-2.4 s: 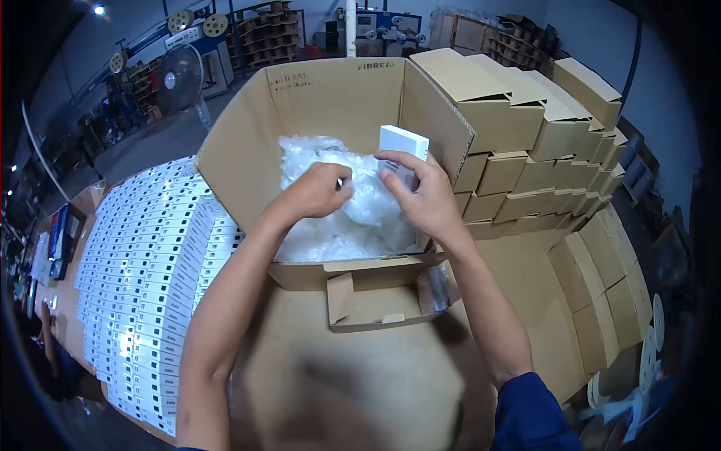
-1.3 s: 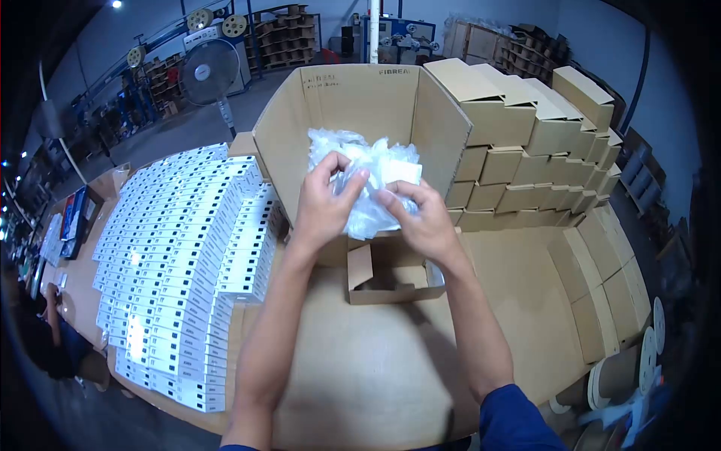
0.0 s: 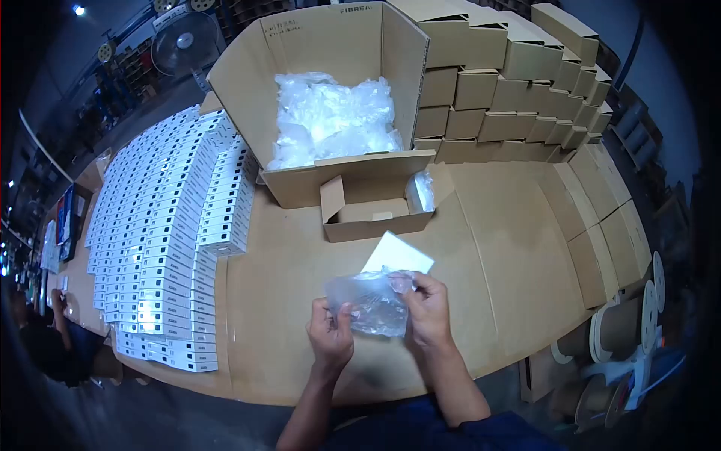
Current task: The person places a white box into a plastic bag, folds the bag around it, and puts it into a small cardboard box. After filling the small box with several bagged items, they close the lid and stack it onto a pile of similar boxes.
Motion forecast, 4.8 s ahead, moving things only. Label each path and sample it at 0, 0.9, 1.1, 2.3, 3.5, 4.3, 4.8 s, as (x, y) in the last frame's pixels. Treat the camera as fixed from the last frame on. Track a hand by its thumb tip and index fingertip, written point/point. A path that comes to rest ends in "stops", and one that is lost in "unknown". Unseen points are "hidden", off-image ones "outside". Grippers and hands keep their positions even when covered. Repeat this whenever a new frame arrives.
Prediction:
small white box: (398, 259) (392, 284) (399, 283) (372, 276) (355, 291) (354, 294) (361, 295)
clear plastic bag: (370, 304) (363, 309) (351, 302) (372, 313) (352, 293) stops
left hand: (345, 304)/(339, 302) (353, 290)/(345, 294) (343, 294)/(305, 263) (380, 323)/(360, 297) (317, 292)/(327, 263) (330, 286)/(346, 286) (340, 296)/(327, 262)
right hand: (390, 287)/(387, 277) (384, 310)/(387, 304) (389, 306)/(392, 304) (409, 286)/(392, 280) (392, 287)/(393, 278) (387, 284)/(380, 280) (372, 303)/(370, 285)

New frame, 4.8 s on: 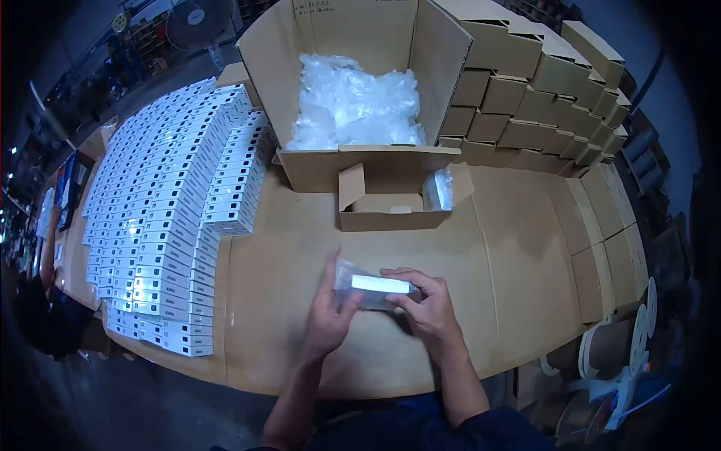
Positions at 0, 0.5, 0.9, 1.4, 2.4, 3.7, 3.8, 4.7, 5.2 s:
small white box: (380, 290) (377, 284) (395, 247) (425, 185) (432, 193) stops
clear plastic bag: (371, 289) (372, 285) (388, 244) (425, 182) (432, 191) stops
small white box: hidden hidden hidden hidden hidden (237, 233) (242, 222) (399, 81) (403, 54)
clear plastic bag: hidden hidden hidden hidden hidden hidden hidden (350, 111) (349, 88)
left hand: (354, 289)/(342, 252) (362, 294)/(365, 279) (361, 269)/(353, 223) (350, 253)/(353, 212) (325, 256)/(330, 214) (241, 258)/(233, 237) (248, 251)/(241, 229) (346, 105)/(343, 98) (336, 65)/(339, 53)
right hand: (385, 298)/(385, 279) (394, 297)/(394, 277) (413, 265)/(419, 258) (433, 205)/(438, 198) (412, 226)/(421, 197) (269, 221)/(276, 215) (258, 215)/(258, 187) (383, 99)/(383, 84) (377, 80)/(384, 53)

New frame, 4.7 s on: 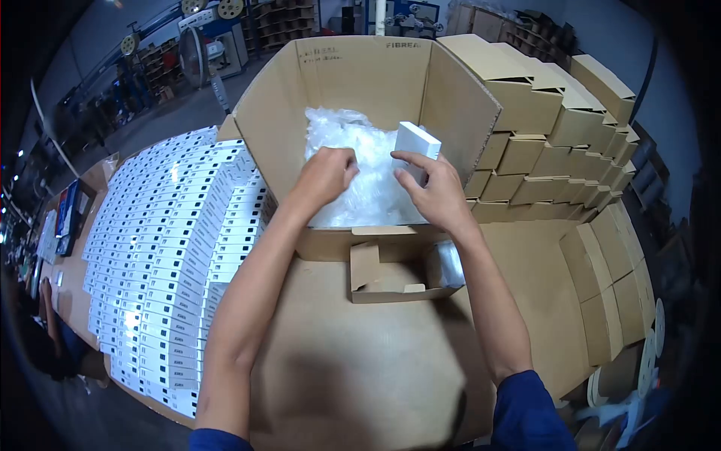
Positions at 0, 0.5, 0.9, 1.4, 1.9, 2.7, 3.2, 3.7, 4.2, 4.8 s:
small white box: (416, 151) (424, 129) (441, 251) (439, 336) (450, 350) (474, 336) (414, 357) (401, 359) (386, 347) (384, 362)
clear plastic bag: (360, 178) (365, 175) (376, 282) (397, 363) (404, 345) (392, 367) (386, 371) (390, 372) (384, 366) (385, 356)
left hand: (357, 172)/(353, 164) (350, 147)/(353, 129) (304, 233)/(308, 212) (396, 356)/(383, 350) (353, 354)/(345, 332) (398, 384)/(388, 365) (396, 383)/(384, 360) (395, 386)/(383, 357) (356, 361)/(370, 345) (348, 361)/(364, 341)
right hand: (398, 173)/(397, 154) (396, 164)/(402, 125) (414, 289)/(420, 275) (413, 358)/(419, 349) (426, 366)/(426, 362) (485, 350)/(490, 337) (412, 384)/(424, 374) (459, 362)/(407, 357) (427, 370)/(426, 310) (418, 352)/(414, 345)

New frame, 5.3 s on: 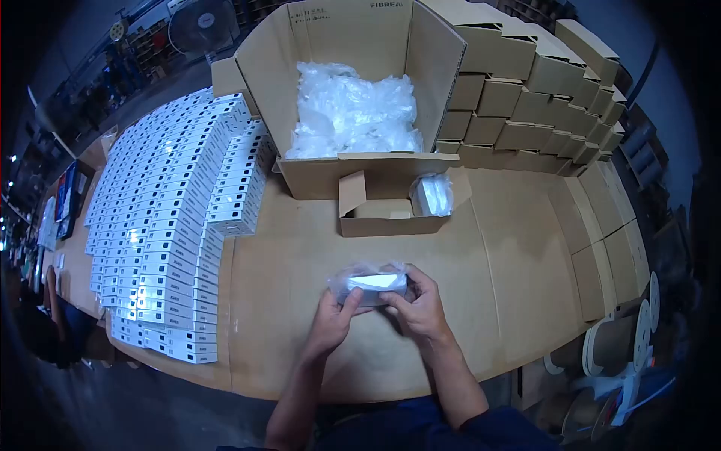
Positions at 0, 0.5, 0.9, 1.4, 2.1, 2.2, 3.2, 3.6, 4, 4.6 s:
small white box: (373, 288) (371, 287) (372, 289) (377, 288) (396, 251) (409, 229) (419, 193) stops
clear plastic bag: (367, 285) (370, 283) (371, 283) (372, 290) (389, 248) (399, 224) (418, 190) stops
left hand: (356, 288)/(362, 272) (341, 278)/(358, 279) (338, 270)/(355, 266) (368, 301)/(371, 275) (362, 273)/(369, 229) (356, 263)/(365, 222) (336, 245)/(352, 215) (338, 246)/(349, 214) (288, 256)/(286, 241) (233, 246)/(226, 228)
right hand: (381, 293)/(382, 271) (401, 271)/(390, 264) (380, 300)/(373, 277) (383, 300)/(379, 276) (418, 269)/(416, 264) (427, 252)/(427, 247) (419, 203)/(424, 203) (418, 218)/(426, 201) (357, 242)/(354, 234) (265, 240)/(243, 205)

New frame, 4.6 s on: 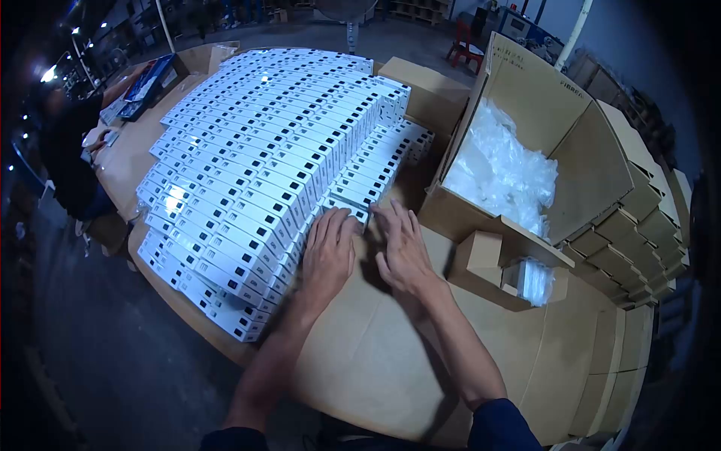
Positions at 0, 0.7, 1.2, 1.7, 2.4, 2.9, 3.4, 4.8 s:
small white box: (346, 214) (457, 248) (565, 171) (554, 157) (562, 155) (600, 192) (548, 326) (511, 365)
clear plastic bag: hidden hidden (500, 168) (529, 161) (542, 158) (556, 179) (502, 327) (470, 345)
left hand: (348, 242)/(352, 221) (421, 284)/(451, 268) (484, 163)/(491, 161) (541, 134)/(525, 126) (564, 128)/(561, 118) (548, 158)/(545, 148) (481, 302)/(473, 304) (460, 374)/(452, 317)
right hand: (384, 252)/(383, 208) (450, 261)/(437, 242) (547, 183)/(546, 170) (540, 163)/(539, 167) (542, 159)/(548, 145) (583, 188)/(576, 204) (533, 338)/(515, 338) (475, 372)/(485, 371)

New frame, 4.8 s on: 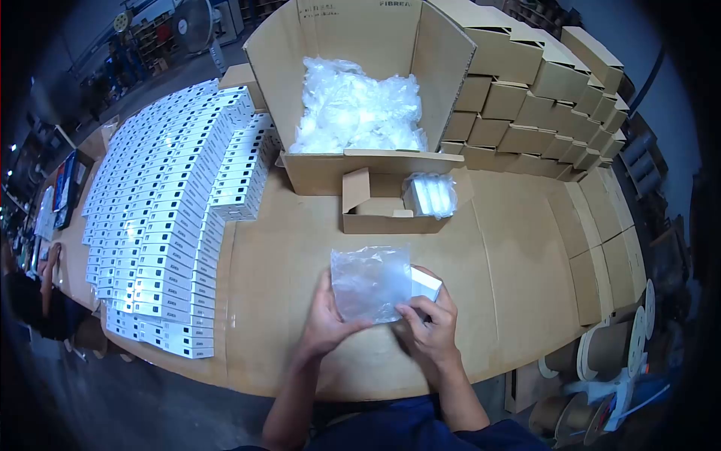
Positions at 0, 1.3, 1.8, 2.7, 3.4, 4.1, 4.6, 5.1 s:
small white box: (420, 288) (394, 270) (368, 272) (369, 285) (372, 280) (377, 284) (377, 272) (430, 186)
clear plastic bag: (371, 284) (375, 296) (365, 296) (368, 278) (369, 277) (373, 285) (372, 272) (425, 183)
left hand: (369, 316)/(344, 264) (383, 315)/(368, 279) (335, 283)/(351, 272) (332, 275)/(338, 253) (340, 268)/(359, 271) (363, 295)/(367, 274) (367, 280)/(371, 256) (404, 238)/(397, 211)
right hand: (393, 308)/(405, 304) (412, 256)/(425, 249) (405, 261)/(412, 222) (384, 287)/(391, 257) (399, 292)/(401, 262) (385, 298)/(386, 277) (399, 284)/(397, 275) (445, 207)/(454, 206)

